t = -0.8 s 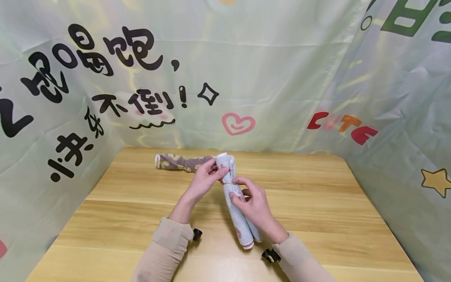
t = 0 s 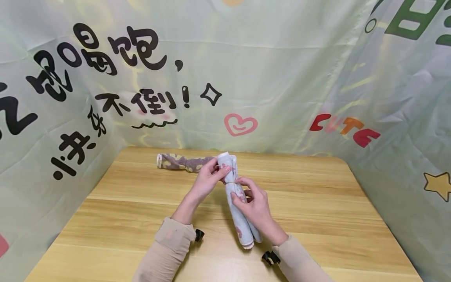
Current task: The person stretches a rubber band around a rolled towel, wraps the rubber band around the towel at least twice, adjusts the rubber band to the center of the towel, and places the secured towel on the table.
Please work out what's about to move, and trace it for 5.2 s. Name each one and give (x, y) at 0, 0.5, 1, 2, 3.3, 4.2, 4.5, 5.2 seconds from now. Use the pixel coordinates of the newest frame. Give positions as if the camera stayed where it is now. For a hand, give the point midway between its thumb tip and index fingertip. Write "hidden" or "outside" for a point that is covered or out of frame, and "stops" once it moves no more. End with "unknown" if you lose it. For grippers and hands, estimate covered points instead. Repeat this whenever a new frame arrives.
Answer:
light blue rolled towel with pink flowers: (237, 201) (236, 203) (233, 203) (241, 197) (233, 195) (237, 193) (235, 187) (234, 187)
right hand: (237, 189) (236, 194) (237, 200) (241, 186) (235, 197) (243, 184) (240, 184) (240, 189)

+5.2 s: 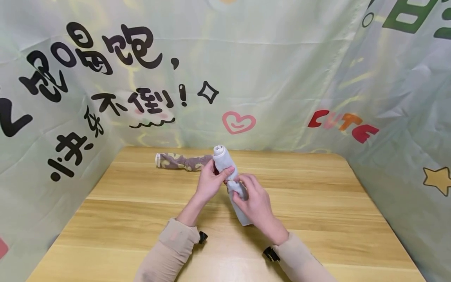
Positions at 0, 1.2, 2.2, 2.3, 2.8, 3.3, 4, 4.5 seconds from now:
light blue rolled towel with pink flowers: (233, 186) (232, 189) (230, 188) (230, 188) (223, 173) (237, 175) (256, 164) hidden
thin rubber band: (232, 182) (232, 183) (230, 189) (230, 189) (226, 176) (238, 176) (256, 164) hidden
left hand: (234, 165) (228, 167) (231, 166) (231, 166) (218, 156) (213, 160) (231, 161) unknown
right hand: (239, 187) (241, 186) (236, 194) (237, 195) (238, 184) (261, 184) (285, 166) unknown

